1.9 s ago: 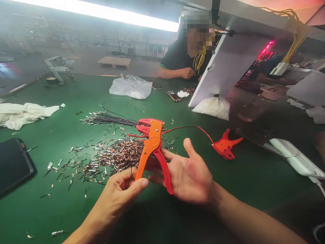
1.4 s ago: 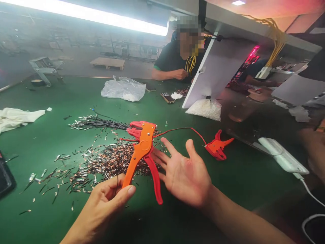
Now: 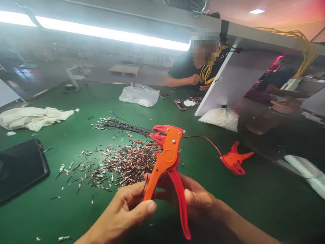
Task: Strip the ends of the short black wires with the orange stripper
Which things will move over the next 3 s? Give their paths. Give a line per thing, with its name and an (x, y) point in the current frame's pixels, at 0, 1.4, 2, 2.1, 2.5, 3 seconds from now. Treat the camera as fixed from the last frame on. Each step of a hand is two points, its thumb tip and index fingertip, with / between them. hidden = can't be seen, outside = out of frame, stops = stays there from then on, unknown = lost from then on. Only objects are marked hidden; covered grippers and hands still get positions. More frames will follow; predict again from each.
orange and red wire stripper: (169, 157) (202, 150) (173, 181) (174, 181) (179, 175) (174, 180)
left hand: (160, 202)/(166, 200) (134, 178)/(134, 193) (119, 169)/(122, 176) (115, 168)/(118, 179) (110, 170)/(117, 178) (120, 177)/(128, 178)
right hand: (186, 191)/(157, 171) (191, 161)/(182, 152) (181, 218)/(158, 208) (184, 221)/(162, 217) (186, 213)/(169, 209) (184, 217)/(162, 197)

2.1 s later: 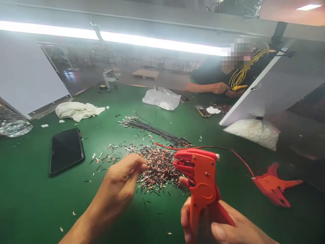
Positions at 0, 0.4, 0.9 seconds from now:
orange and red wire stripper: (204, 191) (209, 186) (201, 190)
left hand: (143, 164)/(144, 175) (139, 165)/(144, 174) (146, 174)/(153, 177)
right hand: (221, 241)/(188, 226) (219, 231)/(196, 220) (216, 236)/(186, 204)

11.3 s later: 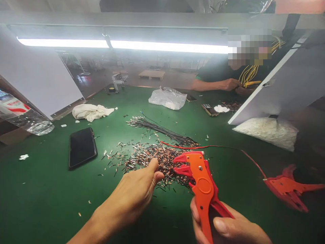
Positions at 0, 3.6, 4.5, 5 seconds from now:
left hand: (159, 175)/(156, 180) (150, 169)/(165, 174) (152, 165)/(158, 163) (159, 172)/(165, 170)

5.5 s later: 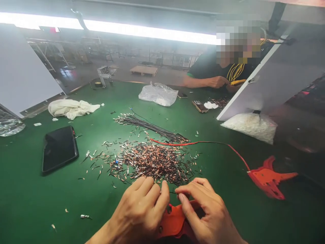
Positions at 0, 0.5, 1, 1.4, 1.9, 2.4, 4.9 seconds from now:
orange and red wire stripper: (176, 221) (176, 221) (176, 221) (176, 221) (176, 221) (176, 221) (190, 183)
short black wire with blue terminal: (123, 175) (120, 199) (122, 205) (121, 199) (119, 191) (132, 176) hidden
left hand: (166, 196)/(167, 185) (168, 203)/(171, 202) (173, 213)/(173, 203) unknown
right hand: (184, 195)/(177, 198) (181, 199)/(178, 210) (181, 200)/(177, 209) (200, 176)/(195, 179) (182, 195)/(171, 199) (180, 214)/(171, 213) (191, 220)/(174, 200)

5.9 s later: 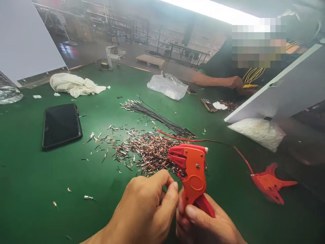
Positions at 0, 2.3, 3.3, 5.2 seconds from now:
orange and red wire stripper: (195, 183) (205, 202) hidden hidden
short black wire with blue terminal: hidden (168, 184) (165, 176) (165, 178)
left hand: (175, 183)/(171, 207) (159, 177)/(162, 199) (155, 170)/(158, 186) (157, 171)/(157, 191)
right hand: (189, 207)/(183, 213) outside/(198, 232) unknown

